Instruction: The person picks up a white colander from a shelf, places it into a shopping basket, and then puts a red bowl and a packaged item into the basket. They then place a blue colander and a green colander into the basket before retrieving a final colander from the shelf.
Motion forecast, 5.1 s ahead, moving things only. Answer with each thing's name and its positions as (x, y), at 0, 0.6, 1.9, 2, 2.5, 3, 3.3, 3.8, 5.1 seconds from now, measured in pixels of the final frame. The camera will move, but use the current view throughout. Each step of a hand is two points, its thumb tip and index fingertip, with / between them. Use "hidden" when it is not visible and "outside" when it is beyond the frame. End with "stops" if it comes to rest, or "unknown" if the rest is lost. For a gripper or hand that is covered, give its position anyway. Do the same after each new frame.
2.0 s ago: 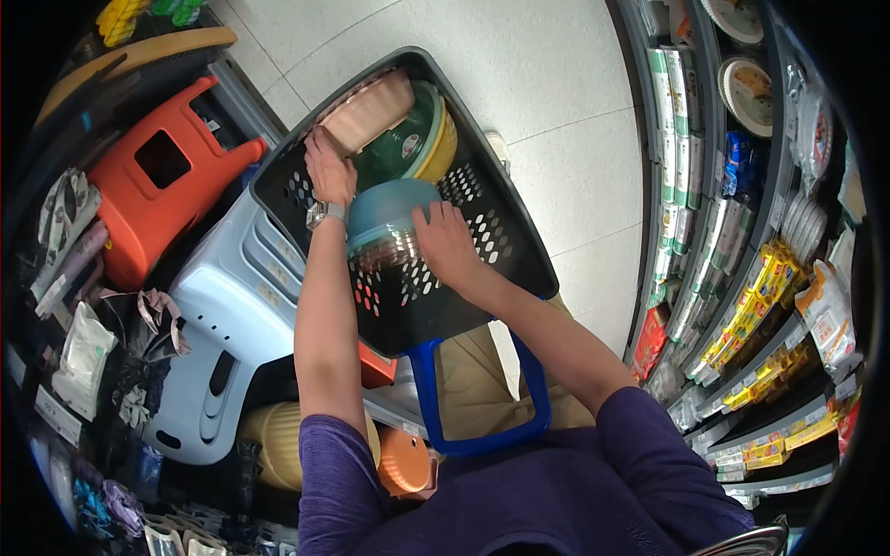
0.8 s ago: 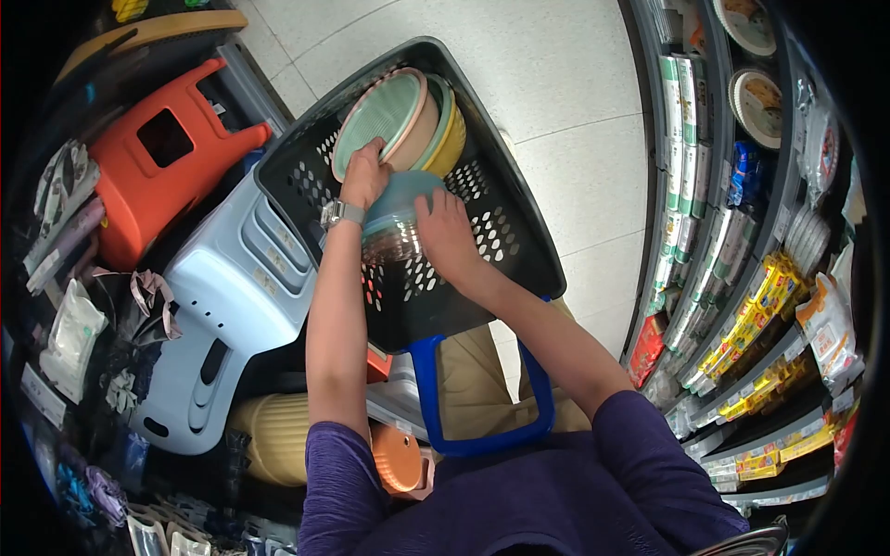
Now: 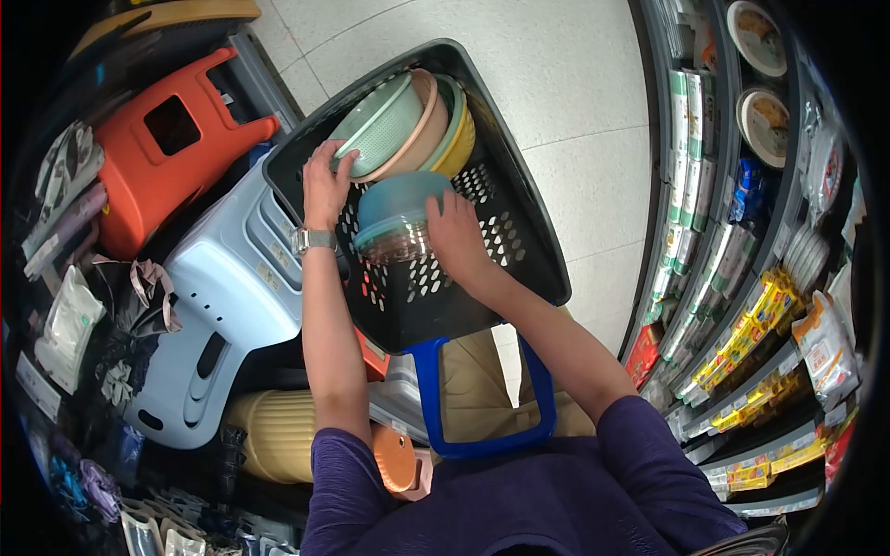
black shopping basket with blue handle: (421, 217) (421, 217) (419, 220) (418, 220) (421, 213) (428, 202) (421, 188) (402, 154) (374, 82)
round pink colander: (403, 133) (403, 129) (347, 32) stops
round mint green colander: (377, 122) (381, 115) (336, 120) (336, 120) (336, 120) (336, 120) (336, 120) (336, 120) hidden
left hand: (352, 152)/(346, 145) (371, 162)/(384, 146) (372, 340)/(343, 329) (392, 372)/(361, 362) (364, 322)/(336, 323) (337, 263)/(328, 266) (323, 244)/(312, 249) (289, 211)/(289, 220) (252, 157)/(241, 162)
right hand: (445, 227)/(436, 203) (442, 219)/(434, 188) (532, 243)/(536, 219) (546, 269)/(555, 242) (511, 180)/(526, 164) (510, 143)/(525, 140) (513, 126)/(528, 126) (497, 83)/(514, 82) (463, 10)/(487, 0)

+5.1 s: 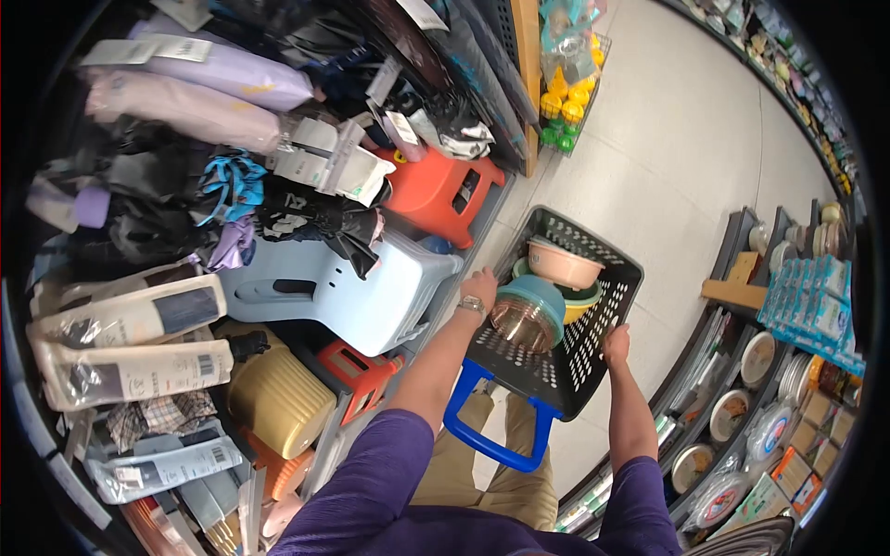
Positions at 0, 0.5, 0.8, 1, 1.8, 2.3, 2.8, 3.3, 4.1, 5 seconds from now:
black shopping basket with blue handle: (553, 314) (551, 320) (552, 345) (543, 347) (531, 364) (521, 379) (504, 425) (484, 454) (458, 468) (451, 495)
left hand: (494, 282)/(484, 273) (482, 411)/(468, 395) (468, 478)/(453, 464) (442, 493)/(427, 481) (441, 530)/(445, 533) (431, 529)/(429, 528) (407, 543)/(410, 541) outside (354, 527)/(356, 524) (402, 545)/(404, 537)
right hand: (609, 326)/(619, 329) (535, 431)/(543, 428) (491, 473)/(512, 453) (500, 462)/(515, 443) (501, 453)/(504, 432) (493, 472)/(501, 457) (472, 514)/(477, 496) (450, 529)/(454, 518) (426, 527)/(435, 519) (439, 548)/(448, 542)

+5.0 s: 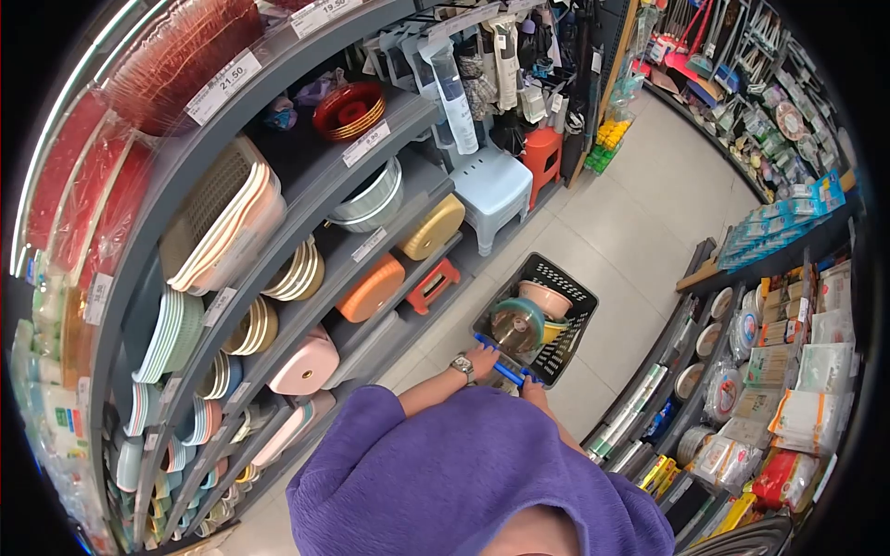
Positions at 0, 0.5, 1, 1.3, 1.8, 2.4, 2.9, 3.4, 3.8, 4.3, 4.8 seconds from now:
black shopping basket with blue handle: (537, 320) (514, 335) (494, 319) stops
stack of red gold-rimmed bowls: (349, 111) (349, 111) (349, 111) (349, 111) (349, 111) (349, 111) (346, 110) (347, 98) (462, 205) (488, 380) (493, 355)
left hand: (489, 369)/(493, 358) (461, 383)/(463, 376) (441, 367)/(444, 364) (436, 362)/(443, 359) (425, 359)/(432, 353) (377, 223)/(375, 209) (331, 123)/(311, 131) (330, 111)/(321, 120) (430, 231)/(418, 202) (466, 352)/(474, 346) (484, 331)/(487, 324)
right hand: (519, 387)/(527, 381) (492, 405)/(494, 400) (478, 393)/(484, 388) (475, 389)/(481, 381) (464, 385)/(469, 382) (430, 203)/(438, 202) (369, 90)/(384, 87) (378, 81)/(388, 78) (492, 215)/(505, 196) (494, 393)/(503, 394) (513, 362)/(519, 361)

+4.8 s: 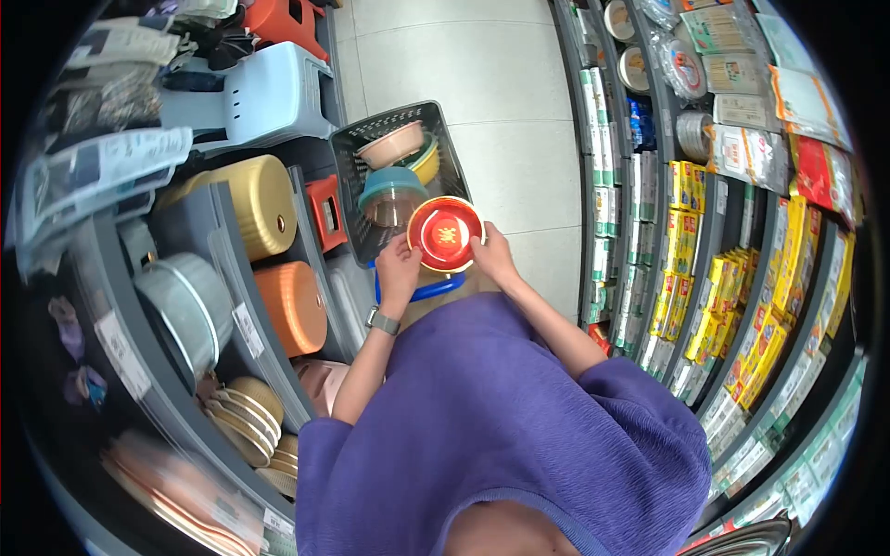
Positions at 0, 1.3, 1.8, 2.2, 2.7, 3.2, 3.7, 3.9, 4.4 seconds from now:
black shopping basket with blue handle: (399, 181) (399, 181) (399, 181) (399, 181) (401, 185) (400, 194) (410, 222) (416, 239) (420, 270)
stack of red gold-rimmed bowls: (446, 234) (418, 150) (433, 145) stops
left hand: (417, 247)/(411, 233) (416, 128)/(407, 124) (414, 180)/(416, 179) (412, 258)/(409, 257) (426, 308)/(416, 295) (425, 318)/(421, 299) (435, 341)/(427, 325) (441, 357)/(431, 343) (447, 378)/(438, 371)
right hand: (473, 236)/(477, 225) (430, 142)/(425, 150) (439, 191)/(435, 202) (463, 233)/(461, 237) (439, 295)/(443, 283) (446, 311)/(442, 289) (458, 338)/(445, 315) (459, 350)/(450, 334) (456, 369)/(455, 360)

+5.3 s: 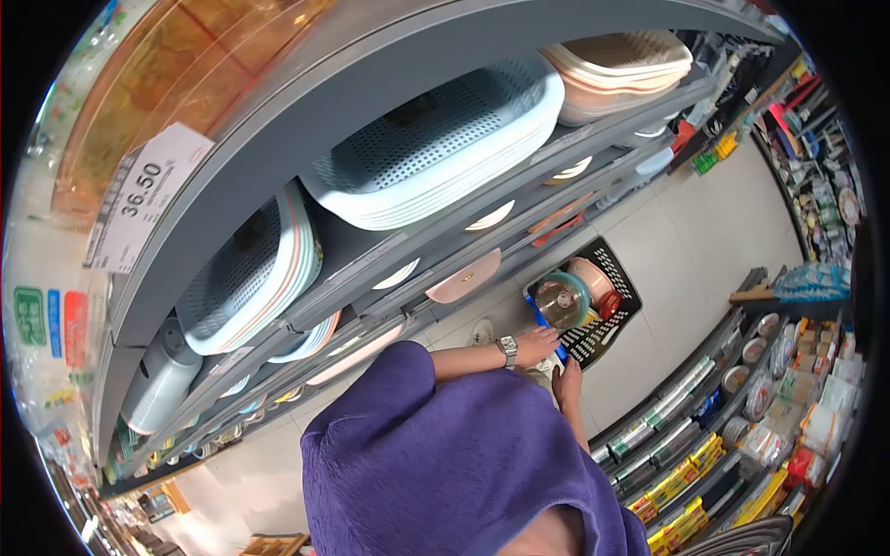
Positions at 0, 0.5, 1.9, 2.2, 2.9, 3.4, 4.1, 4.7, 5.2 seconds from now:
black shopping basket with blue handle: (584, 302) (568, 315) (556, 322) stops
light blue rectangular colander: (245, 271) (245, 271) (245, 271) (245, 271) (214, 293) (183, 336) (323, 467) (629, 421) (588, 374)
left hand: (543, 353)/(558, 343) (528, 368)/(533, 362) (512, 373)/(515, 360) (376, 372)/(380, 363) (185, 350)/(174, 327) (188, 380)/(132, 359) (368, 523)/(300, 530) (599, 475)/(615, 473) (579, 395)/(580, 363)
right hand: (556, 368)/(568, 355) (539, 387)/(545, 377) (536, 375)/(537, 375) (489, 350)/(491, 337) (246, 315)/(270, 237) (218, 352)/(216, 244) outside/(572, 419) (702, 443)/(698, 412) (624, 401)/(619, 396)

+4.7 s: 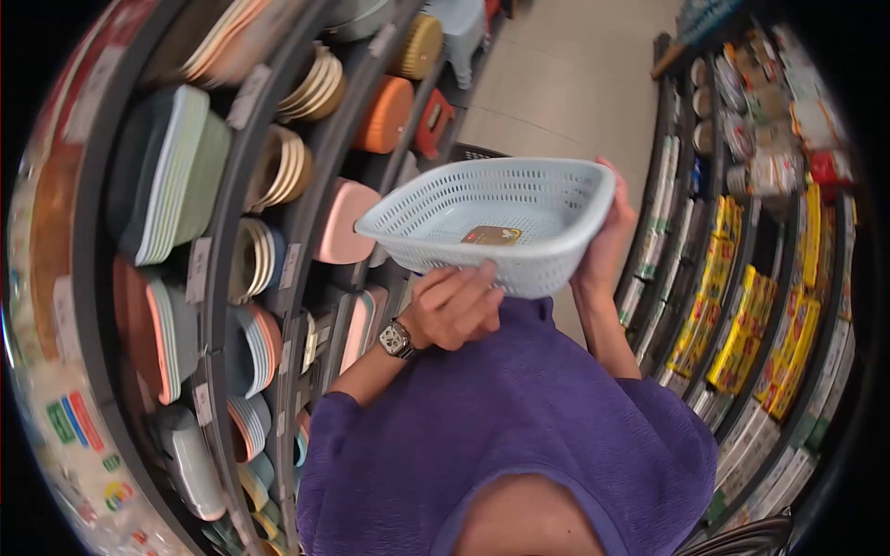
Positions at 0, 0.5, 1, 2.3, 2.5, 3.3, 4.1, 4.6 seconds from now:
light blue rectangular colander: (489, 227) (494, 220) (475, 197) (465, 193) (465, 193) (465, 193) (465, 193) hidden
left hand: (492, 305)/(495, 291) (476, 243)/(455, 216) (448, 205)/(447, 209) (315, 247)/(309, 237) (183, 284)/(163, 283) (130, 233)/(109, 272) (136, 233)/(98, 258) (129, 234)/(95, 277)
right hand: (623, 187)/(593, 160) (552, 218)/(550, 217) (504, 193)/(510, 200) (358, 169)/(358, 172) (209, 127)/(207, 114) (129, 136)/(134, 92) (145, 141)/(139, 83) (144, 149)/(135, 87)

